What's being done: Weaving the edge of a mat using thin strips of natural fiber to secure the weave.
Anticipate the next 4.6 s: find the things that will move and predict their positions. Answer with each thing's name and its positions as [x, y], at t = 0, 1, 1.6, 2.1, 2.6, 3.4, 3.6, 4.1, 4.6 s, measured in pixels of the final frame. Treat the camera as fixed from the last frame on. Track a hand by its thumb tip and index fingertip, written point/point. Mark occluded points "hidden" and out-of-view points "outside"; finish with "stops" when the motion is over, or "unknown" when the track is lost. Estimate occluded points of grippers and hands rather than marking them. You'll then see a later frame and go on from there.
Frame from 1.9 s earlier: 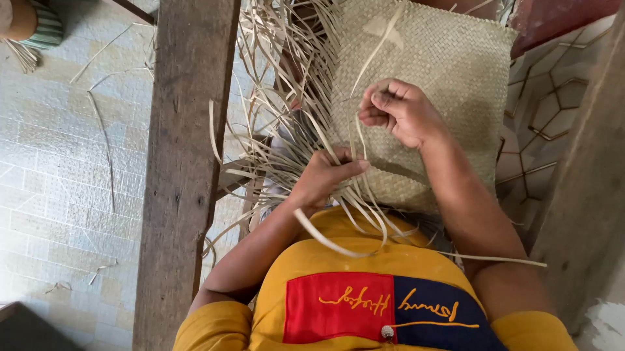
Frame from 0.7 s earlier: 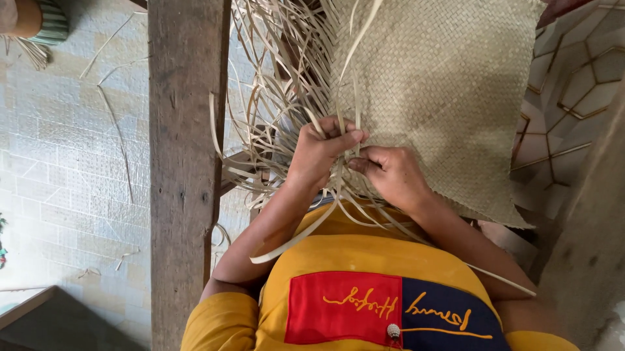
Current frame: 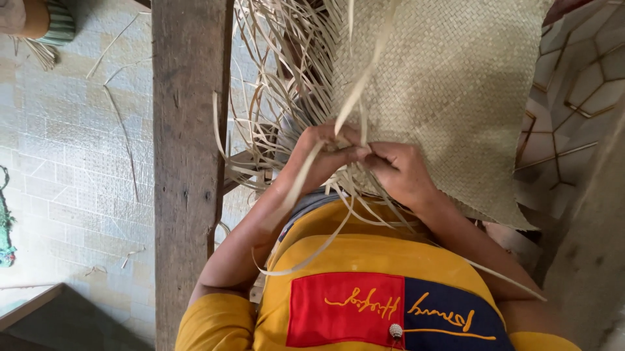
left hand: [374, 152]/[369, 146] [387, 196]/[375, 187] [377, 136]/[363, 130] [380, 145]/[377, 139] [380, 139]/[382, 139] [360, 135]/[336, 139] [387, 147]/[365, 152] [369, 144]/[368, 146] [371, 150]/[367, 158]
right hand: [366, 150]/[364, 163] [373, 150]/[375, 150] [377, 141]/[378, 133] [378, 146]/[376, 135] [386, 146]/[379, 145] [392, 138]/[390, 148] [393, 137]/[388, 144] [373, 156]/[385, 135] [364, 180]/[365, 143]

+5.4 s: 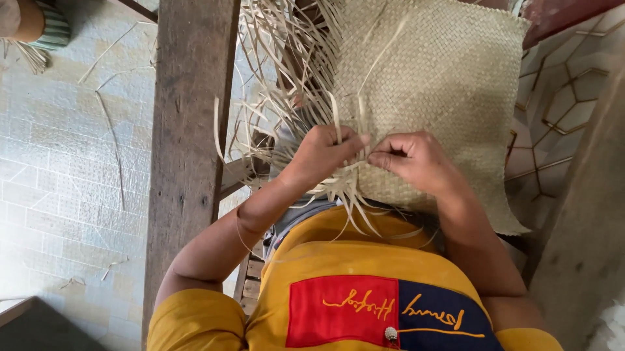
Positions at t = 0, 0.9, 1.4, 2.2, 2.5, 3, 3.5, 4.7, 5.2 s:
woven straw mat with loose fiber strips: [424, 102] [417, 102] [415, 102] [406, 108] [410, 109] [413, 138] [417, 149] [403, 150] [404, 139]
left hand: [360, 137]/[358, 156] [353, 157]/[352, 152] [356, 156]/[358, 154] [359, 157]/[362, 160] [360, 167]/[356, 153] [347, 165]/[353, 162] [358, 158]/[358, 162] [356, 167]/[357, 163] [351, 158]/[358, 157]
right hand: [367, 156]/[374, 161] [371, 158]/[375, 157] [359, 172]/[364, 162] [375, 145]/[372, 144] [371, 146]/[368, 145] [362, 170]/[364, 164] [364, 158]/[368, 157] [361, 160]/[356, 153] [364, 152]/[364, 148]

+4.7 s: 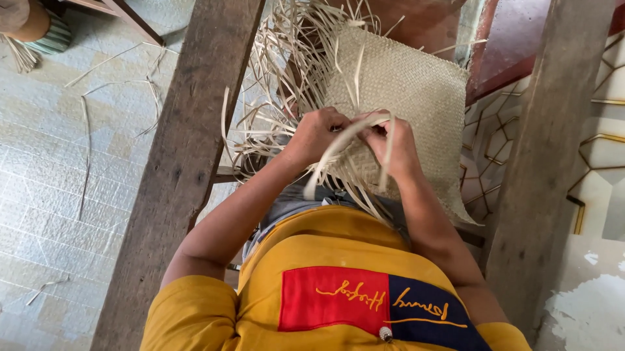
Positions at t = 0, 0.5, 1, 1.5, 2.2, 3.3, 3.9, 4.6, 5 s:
woven straw mat with loose fiber strips: [393, 119] [394, 111] [402, 103] [402, 97] [401, 97] [406, 96] stops
left hand: [353, 135]/[354, 134] [349, 130]/[354, 131] [355, 133]/[361, 135] [356, 127]/[363, 125] [362, 134]/[366, 133] [357, 119]/[348, 135] [367, 137]/[353, 132] [375, 113]/[372, 110] [365, 141]/[361, 133]
right hand: [359, 126]/[356, 119] [363, 117]/[362, 117] [361, 116]/[369, 118] [372, 117]/[374, 121] [366, 119]/[363, 119] [371, 204]/[366, 201] [361, 136]/[386, 154] [360, 139]/[363, 140] [365, 140]/[366, 140]

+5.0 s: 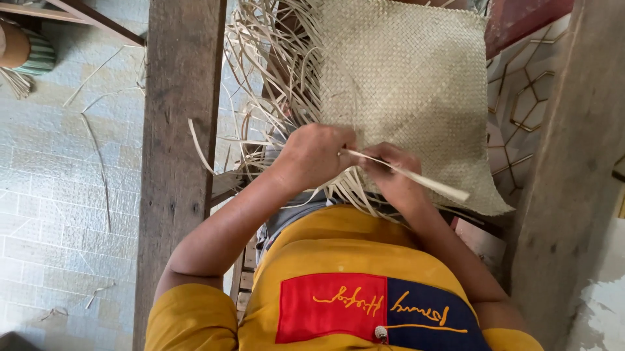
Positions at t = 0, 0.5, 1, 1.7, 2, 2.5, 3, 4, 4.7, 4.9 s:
woven straw mat with loose fiber strips: [403, 99] [403, 99] [399, 101] [397, 101] [399, 102] [393, 98] [387, 102] stops
left hand: [358, 161]/[353, 150] [354, 149]/[350, 151] [350, 150]/[347, 147] [359, 145]/[361, 139] [355, 151]/[355, 148] [345, 149]/[339, 156] [336, 155]/[333, 147] [338, 153]/[343, 148] [343, 160]/[346, 155] [341, 155]/[345, 153]
right hand: [359, 157]/[361, 156] [364, 155]/[364, 157] [375, 148]/[370, 156] [373, 147]/[366, 149] [361, 157]/[355, 160] [342, 107]/[354, 103] [343, 144]/[350, 146] [341, 149]/[340, 149] [342, 146]/[350, 145] [349, 139]/[355, 140]

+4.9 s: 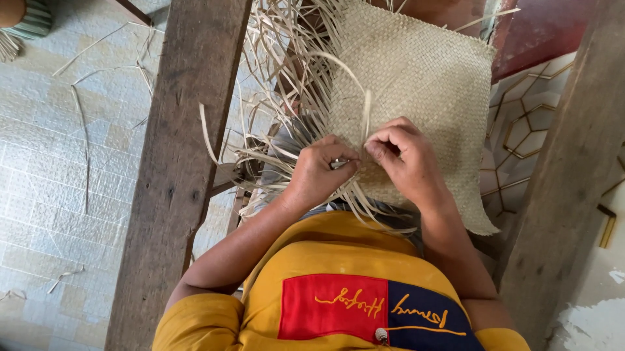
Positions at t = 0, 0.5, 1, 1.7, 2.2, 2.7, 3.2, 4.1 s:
woven straw mat with loose fiber strips: [408, 113] [411, 109] [413, 112] [414, 112] stops
left hand: [356, 156]/[360, 154] [362, 158]/[364, 160] [365, 156]/[364, 156] [376, 163]/[367, 153] [376, 151]/[376, 144] [375, 163]/[359, 150] [369, 149]/[376, 147] [353, 201]/[376, 205]
right hand: [367, 141]/[372, 143] [369, 153]/[382, 153] [373, 174]/[368, 176] [357, 166]/[367, 170] [356, 165]/[365, 170] [370, 151]/[369, 153] [374, 159]/[374, 160] [394, 147]/[389, 163]

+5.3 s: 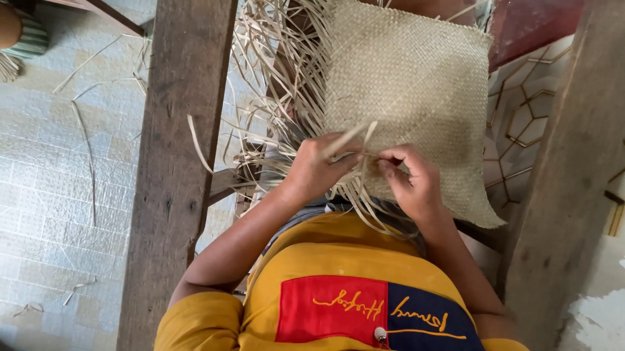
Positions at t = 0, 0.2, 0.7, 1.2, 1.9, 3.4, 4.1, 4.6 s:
left hand: [363, 152]/[367, 143] [364, 161]/[368, 152] [362, 154]/[367, 153] [360, 155]/[362, 151] [357, 159]/[357, 153] [365, 157]/[359, 163] [355, 158]/[359, 164] [352, 156]/[344, 163]
right hand: [383, 157]/[381, 155] [378, 156]/[375, 156] [381, 157]/[378, 156] [370, 160]/[370, 161] [361, 161]/[366, 163] [374, 170]/[371, 166] [364, 156]/[357, 158] [357, 136]/[360, 139]

